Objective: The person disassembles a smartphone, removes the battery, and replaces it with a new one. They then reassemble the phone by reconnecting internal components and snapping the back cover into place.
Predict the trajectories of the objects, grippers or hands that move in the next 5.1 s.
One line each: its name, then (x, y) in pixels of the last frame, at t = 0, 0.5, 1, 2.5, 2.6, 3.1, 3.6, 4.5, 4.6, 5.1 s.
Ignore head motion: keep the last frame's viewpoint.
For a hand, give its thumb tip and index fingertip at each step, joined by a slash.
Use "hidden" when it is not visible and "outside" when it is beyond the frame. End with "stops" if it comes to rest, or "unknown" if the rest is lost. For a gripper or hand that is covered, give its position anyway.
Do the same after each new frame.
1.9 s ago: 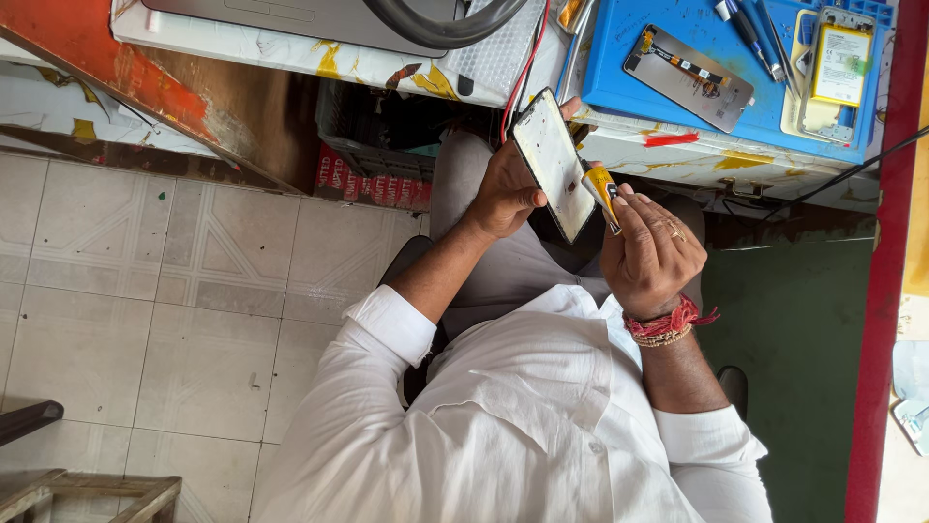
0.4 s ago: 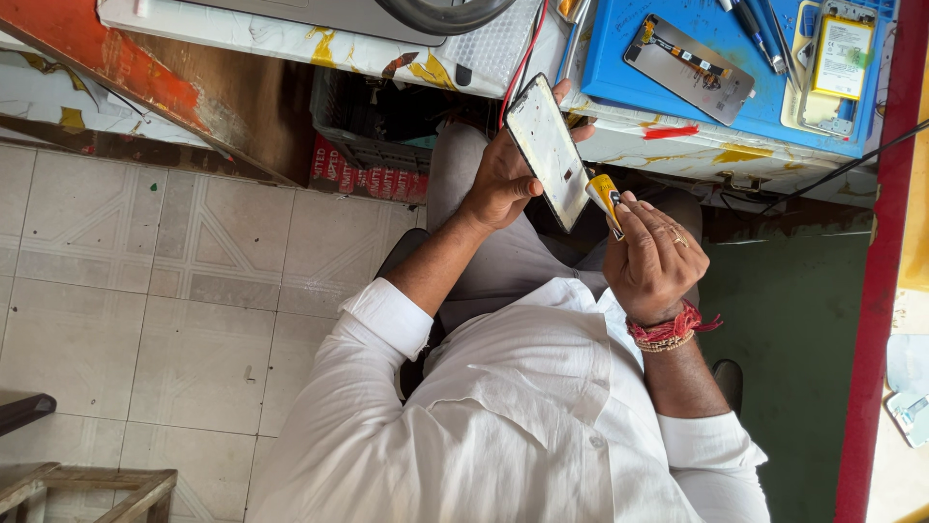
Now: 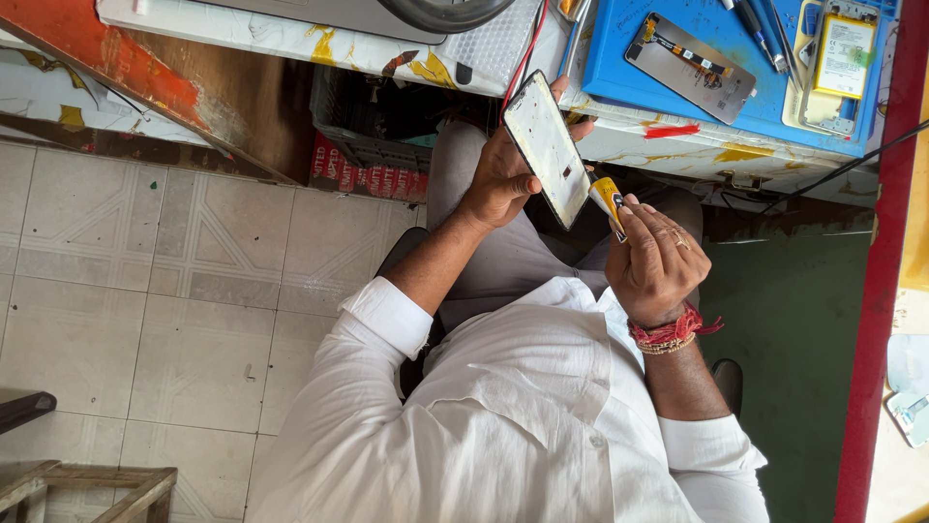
smartphone body frame: (546, 150) (545, 148) (544, 150) (543, 152) (543, 151) (541, 151) (513, 145) (519, 169) (519, 173) (510, 160)
yellow glue tube: (610, 205) (611, 210) (614, 217) (617, 220) (617, 220) (617, 219) (669, 242) (762, 218) (786, 227) outside
left hand: (532, 189)/(540, 80) (534, 189)/(539, 80) (532, 190)/(537, 80) (529, 192)/(539, 81) (529, 193)/(539, 82) (530, 193)/(538, 81) (485, 166)/(535, 84) (470, 174)/(566, 121) (469, 180)/(565, 128) (463, 173)/(548, 110)
right hand: (624, 214)/(623, 209) (625, 217)/(624, 215) (627, 222)/(626, 220) (630, 227)/(633, 226) (630, 228)/(633, 225) (631, 226)/(634, 225) (682, 245)/(682, 233) (774, 235)/(795, 215) (809, 240)/(809, 218) (917, 112)/outside

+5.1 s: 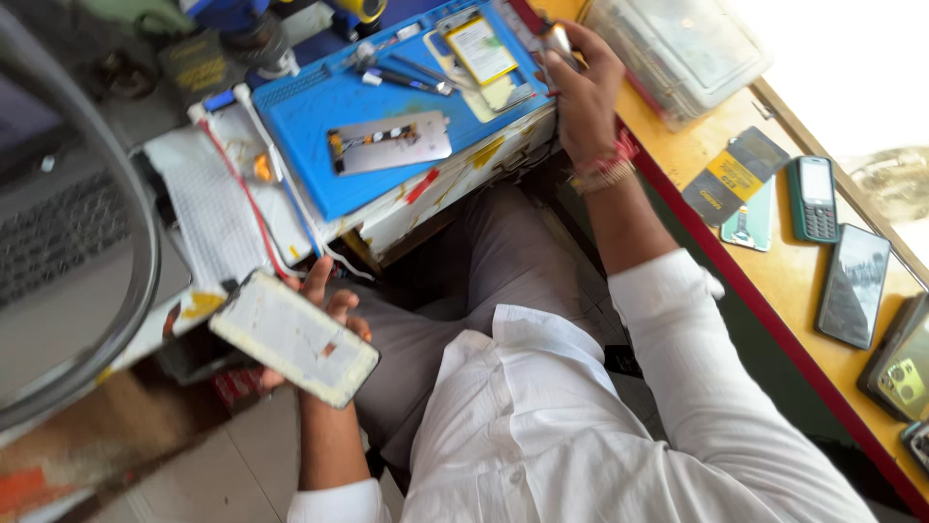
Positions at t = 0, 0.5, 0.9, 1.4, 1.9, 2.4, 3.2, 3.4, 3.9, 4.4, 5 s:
smartphone body frame: (295, 338) (301, 314) (300, 324) (289, 337) (286, 342) (287, 337) (293, 326) (293, 327) (293, 335) (291, 340) (301, 286)
yellow glue tube: (562, 46) outside (537, 36) stops
phone display panel: (389, 142) (389, 142) (389, 142) (389, 142) (385, 158) (389, 162) (427, 138) (427, 108) (394, 93) (411, 110) (451, 233)
left hand: (264, 383)/(291, 277) (271, 358)/(293, 262) (272, 364)/(302, 270) (259, 380)/(287, 278) (258, 384)/(287, 281) (261, 380)/(291, 278) (267, 371)/(291, 275) (269, 372)/(292, 274) (269, 381)/(291, 281) (270, 383)/(287, 284) (274, 323)/(291, 232)
right hand: (550, 55)/(562, 20) outside (551, 13)/outside (433, 190)/(402, 101) (442, 194)/(400, 99) (475, 176)/(479, 167) (474, 153)/(472, 147) (474, 110)/(475, 100) (400, 101)/(409, 86) (422, 124)/(425, 117) (466, 225)/(426, 213)

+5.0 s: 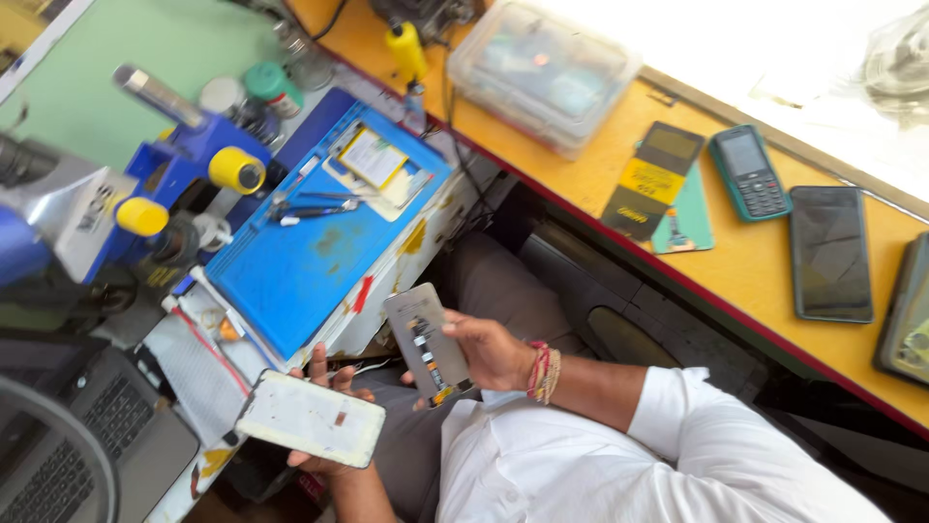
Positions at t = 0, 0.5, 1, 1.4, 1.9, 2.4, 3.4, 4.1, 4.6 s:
smartphone body frame: (311, 418) (292, 396) (306, 400) (305, 440) (336, 488) (355, 479) (394, 433) (388, 445) (384, 444)
phone display panel: (427, 344) (443, 327) (448, 340) (441, 375) (378, 473) (373, 497) (377, 485) (377, 472) (372, 473)
left hand: (290, 462)/(296, 369) (273, 439)/(282, 350) (291, 446)/(294, 349) (307, 486)/(278, 388) outside/(295, 441) (384, 521)/(313, 438) (430, 470)/(364, 399) (428, 469)/(363, 397) (421, 472)/(359, 397)
right hand: (444, 329)/(409, 323) (467, 317)/(425, 312) (470, 340)/(430, 317) (471, 394)/(442, 328) (437, 472)/(420, 365) (428, 487)/(403, 396) (425, 490)/(410, 386) (421, 496)/(409, 392) (420, 497)/(408, 388)

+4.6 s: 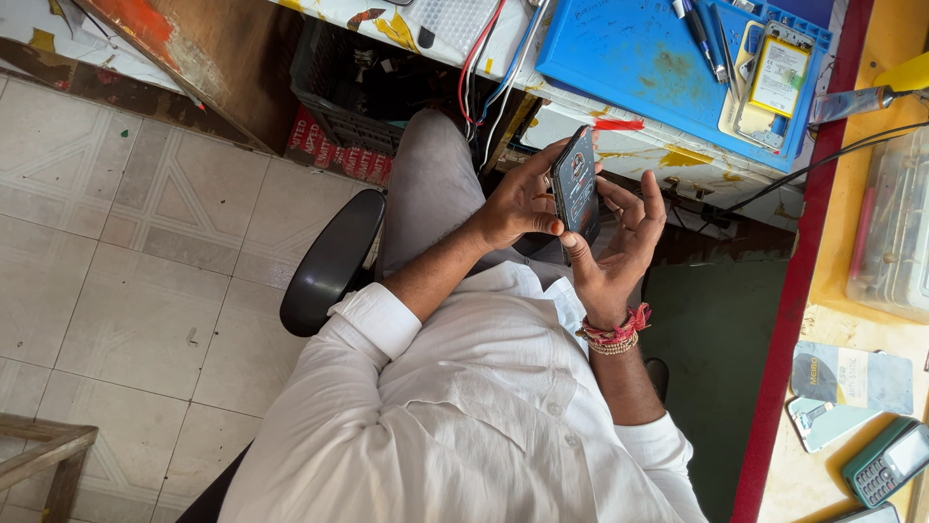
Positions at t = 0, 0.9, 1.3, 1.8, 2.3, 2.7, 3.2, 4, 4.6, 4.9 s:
smartphone body frame: (568, 183) (537, 158) (535, 163) (537, 165) (535, 166) (533, 166) (539, 176) (550, 185) (540, 186) (583, 121)
phone display panel: (576, 180) (537, 157) (535, 162) (537, 164) (534, 164) (533, 165) (542, 176) (550, 185) (539, 189) hidden
left hand: (558, 231)/(575, 138) (499, 161)/(549, 107) (493, 162)/(558, 114) (497, 163)/(561, 121) (494, 158)/(559, 123) (492, 160)/(558, 120) (509, 195)/(557, 105) (500, 191)/(532, 128) (500, 177)/(517, 158) (529, 114)/(546, 90)
right hand: (557, 239)/(649, 176) (542, 225)/(586, 181) (552, 211)/(570, 183) (531, 226)/(562, 185) (550, 213)/(539, 190) (554, 207)/(538, 192) (576, 213)/(571, 207) (569, 230)/(572, 226) (582, 207)/(597, 197) (639, 146)/(643, 122)

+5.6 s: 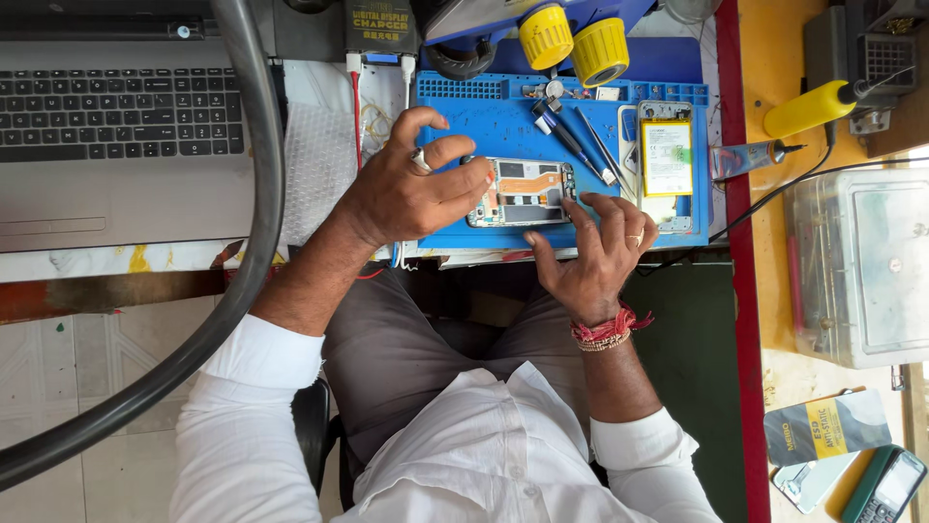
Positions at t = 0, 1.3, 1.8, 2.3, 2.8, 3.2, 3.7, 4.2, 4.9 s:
smartphone body frame: (520, 192) (493, 204) (483, 202) stops
left hand: (485, 191)/(477, 184) (447, 243)/(446, 194) (458, 240)/(447, 198) (452, 242)/(441, 196) stops
right hand: (528, 228)/(566, 203) (514, 236)/(543, 209) (481, 216)/(473, 201) (481, 223)/(484, 209) (485, 212)/(485, 209) (494, 217)/(472, 210) stops

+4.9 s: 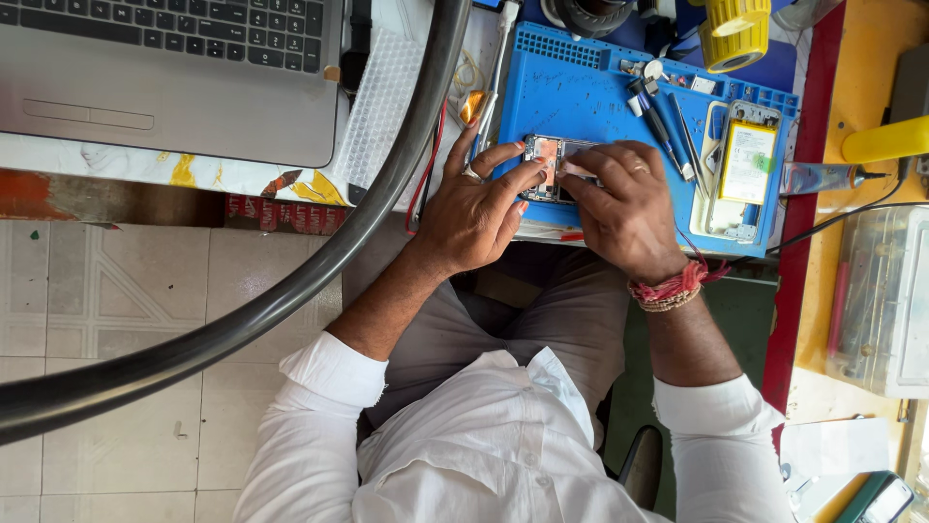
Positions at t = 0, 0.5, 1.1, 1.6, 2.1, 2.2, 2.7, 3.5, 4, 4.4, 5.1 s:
smartphone body frame: (578, 173) (585, 175) (598, 161) (599, 156) (596, 163) (593, 160) (588, 163) stops
left hand: (524, 203)/(539, 159) (539, 218)/(548, 169) (572, 225)/(582, 182) (550, 174)/(568, 153) (578, 217)/(605, 185) (583, 232)/(603, 191) (579, 243)/(589, 194) (576, 248)/(580, 192) (575, 248)/(569, 189) (578, 250)/(573, 175) (576, 246)/(573, 171)
right hand: (582, 190)/(562, 174) (577, 201)/(562, 181) (673, 214)/(684, 188) (652, 212)/(670, 188) (652, 214)/(651, 193) (647, 215)/(639, 193) (627, 213)/(613, 185) (600, 194)/(576, 168) (598, 190)/(572, 167) (602, 184)/(574, 163) (731, 179)/(779, 159)

